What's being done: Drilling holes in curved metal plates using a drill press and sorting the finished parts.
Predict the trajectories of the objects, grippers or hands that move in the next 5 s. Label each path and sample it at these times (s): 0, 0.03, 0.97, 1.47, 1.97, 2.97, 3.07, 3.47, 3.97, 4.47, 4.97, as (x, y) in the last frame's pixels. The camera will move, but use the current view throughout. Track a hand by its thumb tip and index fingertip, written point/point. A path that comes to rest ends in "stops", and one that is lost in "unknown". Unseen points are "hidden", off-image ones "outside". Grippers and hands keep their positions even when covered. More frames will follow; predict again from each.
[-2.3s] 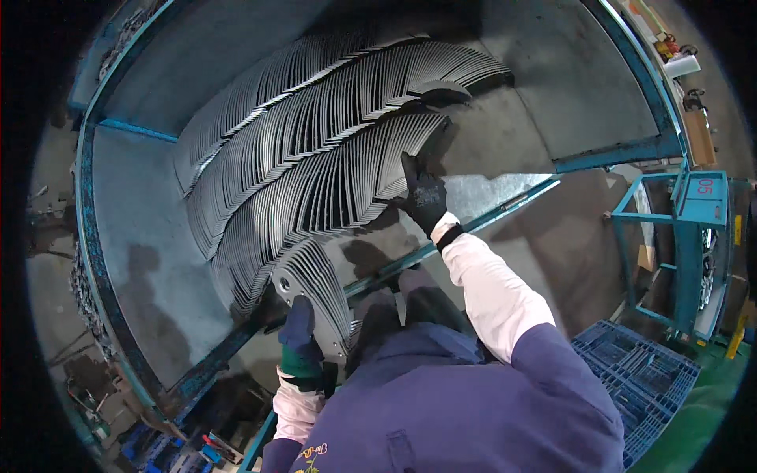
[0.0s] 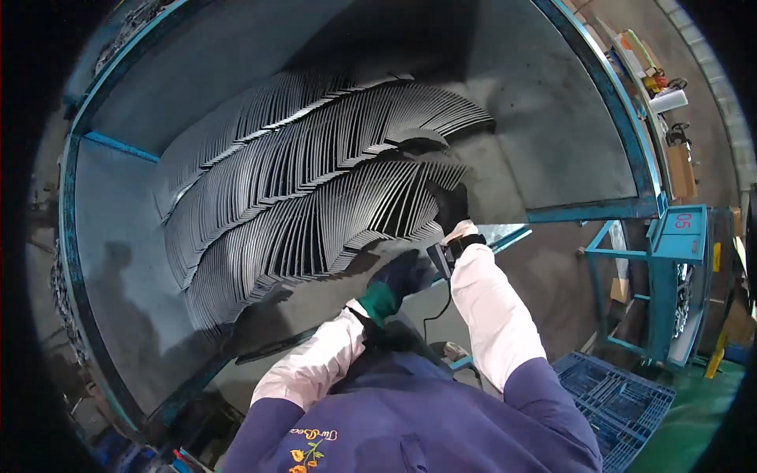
stack of curved metal plates: (428, 196) (426, 198) (406, 186) (406, 186) (406, 186) hidden hidden hidden hidden hidden hidden
left hand: (409, 264)/(417, 251) (412, 262)/(418, 247) (302, 353)/(290, 324) (252, 439)/(252, 434) outside outside outside outside outside (137, 464)/(137, 462) (126, 452)/(126, 449)
right hand: (420, 196)/(449, 175) (420, 194)/(445, 176) (446, 209)/(439, 196) (309, 358)/(301, 351) (248, 429)/(246, 426) (152, 411)/(156, 411) (149, 416)/(156, 415) (136, 425)/(140, 423) (110, 391)/(107, 393) (89, 333)/(89, 331) (66, 314)/(63, 308)

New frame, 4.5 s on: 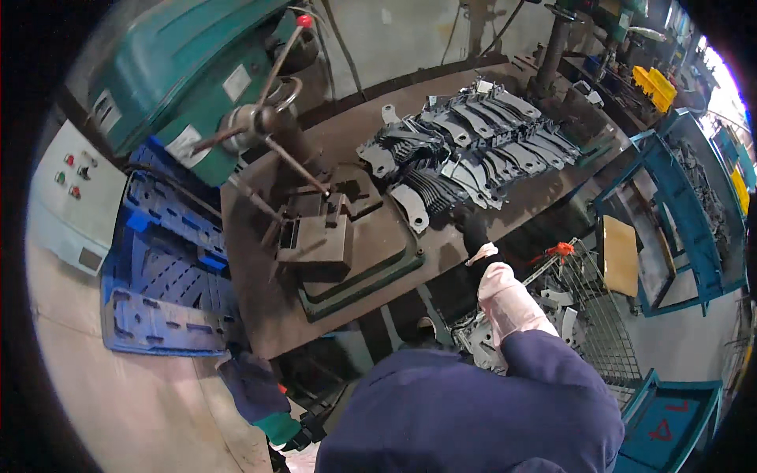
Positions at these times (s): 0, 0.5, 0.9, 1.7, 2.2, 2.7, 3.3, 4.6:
curved metal plate: (473, 121) (473, 121) (472, 122) (374, 236) (330, 279) (296, 246) (289, 246) (290, 245)
drill press feed handle with red knob: (258, 121) (258, 121) (258, 121) (258, 121) (258, 121) (258, 121) (256, 123) (276, 111)
left hand: (236, 378)/(230, 362) (240, 336)/(241, 321) (247, 357)/(243, 342) (346, 292)/(320, 245) (332, 308)/(320, 271) (314, 269)/(291, 247) (306, 267)/(281, 244) (308, 267)/(286, 246)
right hand: (455, 211)/(453, 208) (473, 142)/(480, 134) (474, 139)/(482, 131) (411, 213)/(400, 209) (353, 240)/(350, 244) (308, 119)/(303, 141) (266, 102)/(260, 141) (273, 192)/(275, 198)

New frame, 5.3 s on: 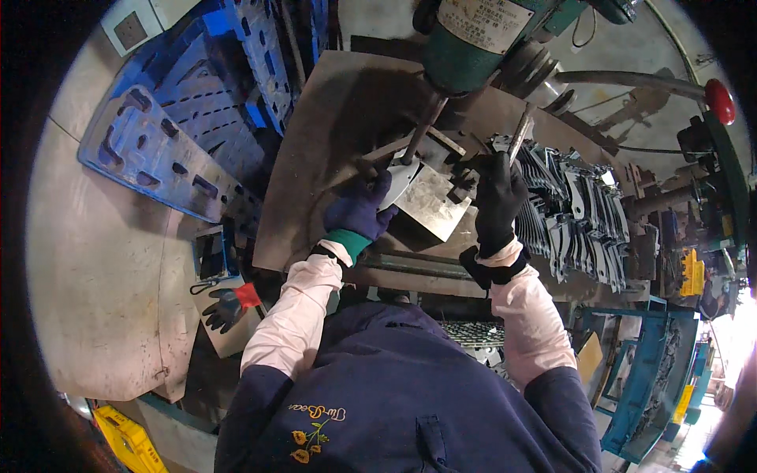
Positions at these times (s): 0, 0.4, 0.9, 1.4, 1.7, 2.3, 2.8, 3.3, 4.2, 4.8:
curved metal plate: (399, 180) (399, 180) (400, 181) (398, 181) (395, 181) (398, 181) (399, 180) (306, 215) (286, 211) (289, 206)
drill press feed handle with red knob: (544, 82) (542, 81) (542, 80) (539, 79) (530, 74) (532, 75) (539, 76) (536, 78) stops
left hand: (392, 209)/(387, 173) (393, 210)/(389, 171) (390, 212)/(386, 173) (391, 211)/(386, 176) (389, 210)/(385, 175) (394, 210)/(387, 174) (385, 210)/(383, 172) (309, 248)/(294, 224) (281, 247)/(257, 228) (281, 256)/(260, 235)
right hand: (501, 157)/(480, 161) (501, 153)/(487, 152) (499, 147)/(491, 144) (497, 141)/(493, 138) (494, 131)/(489, 132) (506, 121)/(507, 119) (505, 161)/(481, 173) (599, 141)/(559, 150) (535, 257)/(559, 245) (535, 257)/(540, 257)

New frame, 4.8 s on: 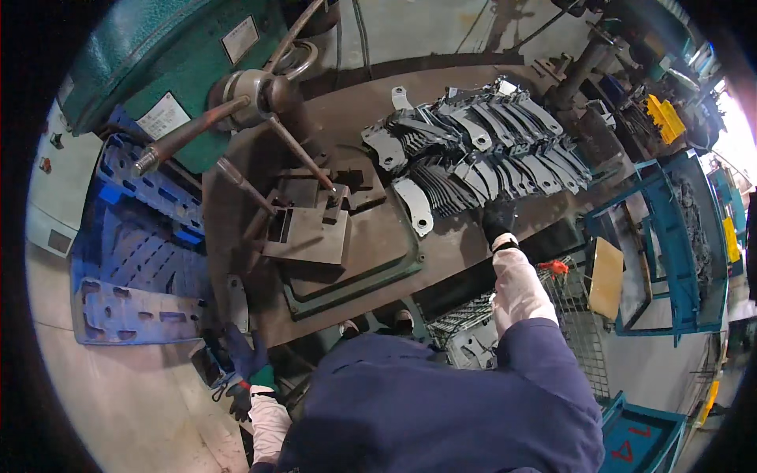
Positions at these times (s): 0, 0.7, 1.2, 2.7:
curved metal plate: (490, 183) (426, 183) (331, 266) (279, 240)
drill press feed handle with red knob: (263, 97) (263, 97) (263, 97) (284, 88)
left hand: (254, 345)/(230, 338) (312, 303)/(292, 276) (331, 308)/(316, 266) (291, 264)/(271, 241)
right hand: (472, 210)/(478, 207) (469, 183)/(461, 168) (349, 209)/(350, 214) (279, 193)/(266, 198)

